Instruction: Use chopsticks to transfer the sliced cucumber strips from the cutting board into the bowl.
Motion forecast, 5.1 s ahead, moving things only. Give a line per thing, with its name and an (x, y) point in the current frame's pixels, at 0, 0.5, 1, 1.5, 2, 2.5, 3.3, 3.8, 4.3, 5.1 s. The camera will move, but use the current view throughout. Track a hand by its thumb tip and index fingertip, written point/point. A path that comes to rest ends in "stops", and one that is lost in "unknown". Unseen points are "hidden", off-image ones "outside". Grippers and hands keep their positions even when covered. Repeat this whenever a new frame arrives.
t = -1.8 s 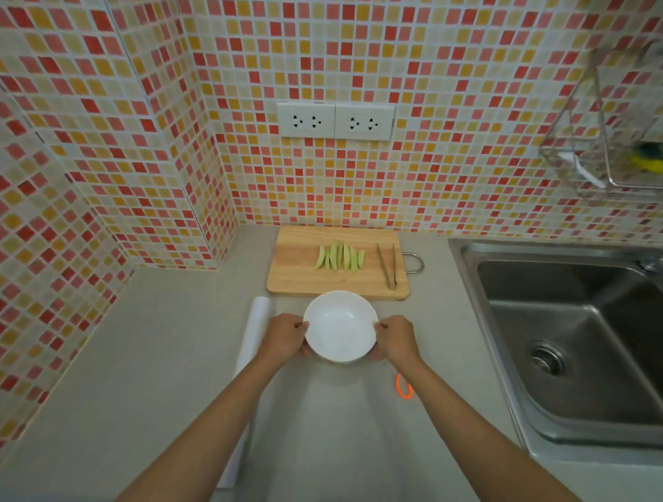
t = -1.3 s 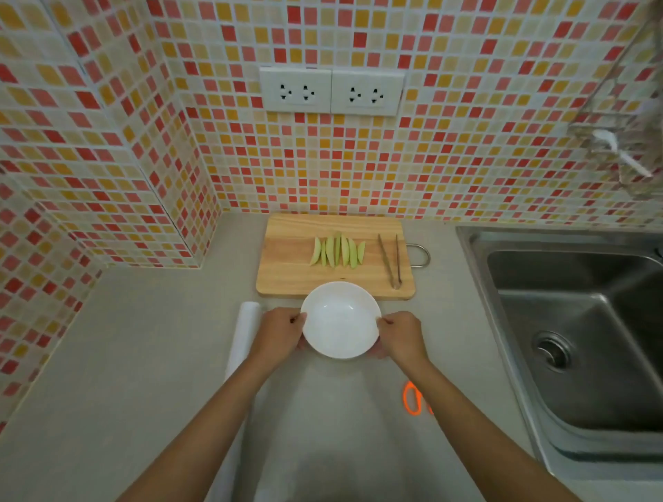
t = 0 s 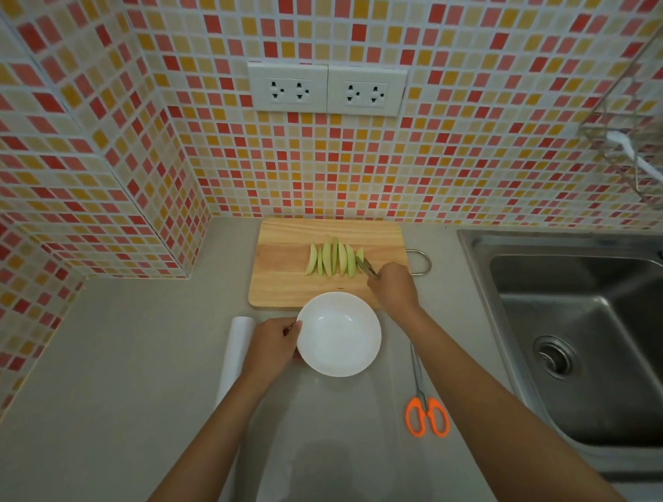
metal tongs: (370, 270) (362, 350) (362, 274) (363, 275) (360, 315) (346, 260) (360, 310) (356, 286) (338, 259) (365, 340)
cucumber strip: (359, 258) (343, 332) (352, 337) stops
cucumber strip: (350, 260) (350, 260) (350, 260) (352, 264) (335, 341) stops
cucumber strip: (343, 258) (343, 258) (343, 258) (343, 258) (343, 258) (342, 252) (344, 292) (342, 339) stops
cucumber strip: (335, 255) (335, 255) (335, 255) (335, 255) (335, 255) (335, 255) (335, 255) (335, 255) (334, 250) (347, 309)
right hand: (376, 282)/(382, 289) (373, 364)/(394, 379) (366, 281)/(374, 288) (371, 289)/(384, 302) (364, 330)/(383, 348) (346, 268)/(349, 274) (369, 324)/(385, 340) (362, 298)/(376, 312) (351, 269)/(344, 278) (374, 353)/(384, 376)

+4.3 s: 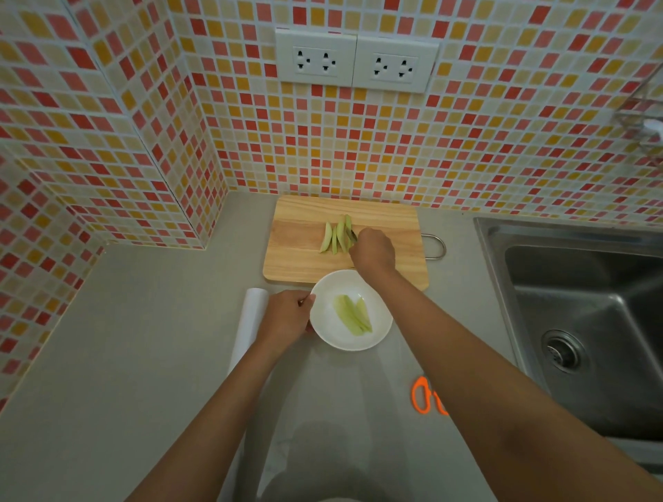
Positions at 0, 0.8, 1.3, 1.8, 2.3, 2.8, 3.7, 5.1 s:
metal tongs: (353, 237) (378, 317) (364, 270) (352, 244) (373, 331) (342, 243) (379, 327) (367, 325)
cucumber strip: (349, 230) (360, 288) (333, 322) stops
cucumber strip: (341, 235) (341, 235) (341, 235) (347, 235) (360, 312) (372, 313) hidden hidden
cucumber strip: (335, 239) (335, 239) (335, 239) (335, 239) (335, 239) (336, 236) (370, 306) hidden
cucumber strip: (326, 237) (326, 237) (326, 237) (326, 237) (326, 237) (326, 237) (326, 237) (347, 319)
right hand: (366, 249)/(359, 256) (385, 329)/(395, 351) (370, 284)/(386, 302) (361, 254)/(359, 263) (377, 341)/(393, 362) (346, 249)/(352, 256) (385, 339)/(404, 360) (375, 341)/(386, 360)

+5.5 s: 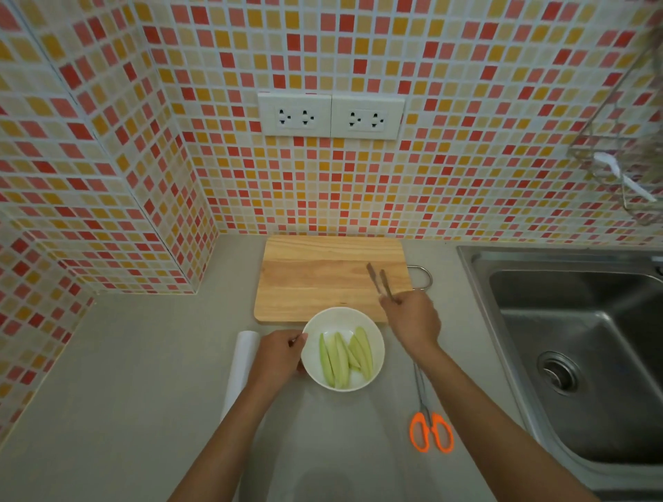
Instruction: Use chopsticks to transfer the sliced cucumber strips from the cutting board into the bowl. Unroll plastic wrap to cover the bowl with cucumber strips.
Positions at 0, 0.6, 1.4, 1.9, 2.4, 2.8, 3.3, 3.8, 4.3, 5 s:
white bowl: (343, 349) (340, 330) (342, 389) outside outside hidden hidden hidden hidden hidden
metal tongs: (382, 285) (379, 272) (379, 286) stops
roll of plastic wrap: (232, 407) (232, 407) (232, 407) (232, 407) (232, 407) (232, 407) (242, 415) (286, 394) (314, 407) (311, 407)
left hand: (302, 334)/(305, 354) (303, 333)/(307, 352) (304, 337)/(308, 354) (300, 376)/(305, 395) (299, 379)/(295, 403) (292, 380)/(292, 408) (243, 397)/(228, 406) (279, 380)/(272, 370) (312, 400)/(307, 381) (298, 396)/(299, 384)
right hand: (382, 297)/(386, 314) (370, 282)/(386, 285) (385, 347)/(384, 382) (388, 393)/(385, 432) (387, 395)/(384, 435) (388, 393)/(386, 436) (395, 394)/(397, 425) (339, 366)/(336, 380) (348, 355)/(347, 381) (335, 384)/(331, 424)

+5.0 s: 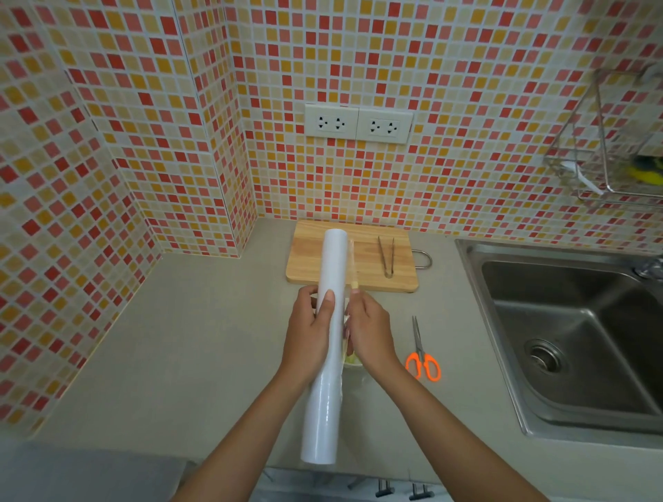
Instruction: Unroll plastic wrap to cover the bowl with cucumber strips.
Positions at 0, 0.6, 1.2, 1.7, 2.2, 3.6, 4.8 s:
roll of plastic wrap: (328, 342) (323, 322) (319, 303) (327, 317) (334, 335) (328, 343) (313, 344)
left hand: (329, 290)/(328, 290) (315, 273)/(325, 290) (308, 256)/(318, 277) (316, 269)/(324, 293) (326, 283)/(334, 305) (335, 297)/(335, 304) (318, 300)/(322, 312)
right hand: (353, 291)/(349, 317) (350, 305)/(353, 332) (343, 317)/(350, 352) (357, 277)/(357, 302) (362, 242)/(361, 270) (368, 299)/(362, 313) (393, 301)/(389, 319)

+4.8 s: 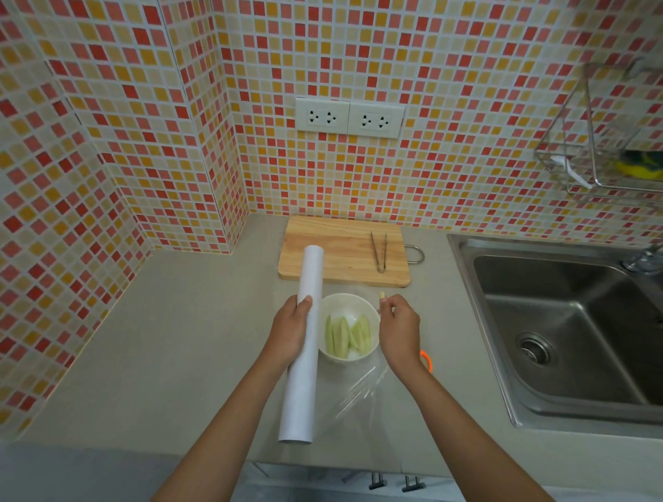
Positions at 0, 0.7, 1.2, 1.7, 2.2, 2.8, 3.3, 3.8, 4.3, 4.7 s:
roll of plastic wrap: (306, 340) (298, 330) (299, 322) (292, 323) (289, 326) (285, 330) stops
left hand: (309, 296)/(313, 307) (322, 302)/(303, 295) (319, 299)/(303, 292) (315, 296)/(297, 289) (302, 295)/(296, 292) (293, 296)/(289, 290) (299, 298)/(293, 297) stops
right hand: (384, 296)/(380, 314) (393, 296)/(388, 309) (403, 292)/(396, 301) (399, 292)/(395, 305) (397, 298)/(395, 313) (396, 303)/(395, 318) (390, 307)/(395, 316) (390, 314)/(387, 327) (399, 314)/(390, 327) (396, 291)/(394, 283)

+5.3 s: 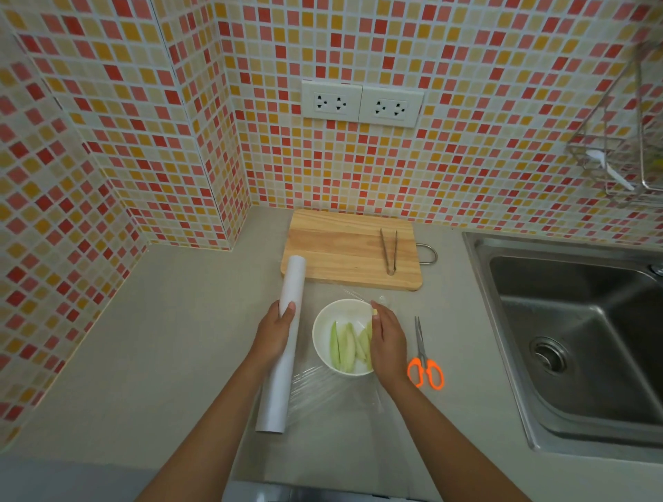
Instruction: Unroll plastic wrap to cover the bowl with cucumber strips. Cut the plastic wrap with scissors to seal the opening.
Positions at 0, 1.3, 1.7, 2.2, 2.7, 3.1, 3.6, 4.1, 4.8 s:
roll of plastic wrap: (286, 342) (279, 336) (279, 334) (279, 332) (283, 331) (285, 327) stops
orange-handled scissors: (423, 359) (423, 359) (422, 366) (419, 408) (331, 483) outside outside outside outside
left hand: (294, 301)/(293, 304) (290, 297)/(286, 296) (291, 294)/(287, 298) (275, 298)/(284, 309) (278, 298)/(289, 301) (278, 298)/(287, 304) (280, 296)/(291, 301) stops
right hand: (377, 315)/(370, 304) (419, 325)/(412, 335) (420, 364)/(432, 373) (419, 388)/(432, 410) (357, 398)/(358, 417) (311, 424)/(316, 448) (302, 471)/outside (286, 425)/(284, 477) (289, 414)/(284, 459)

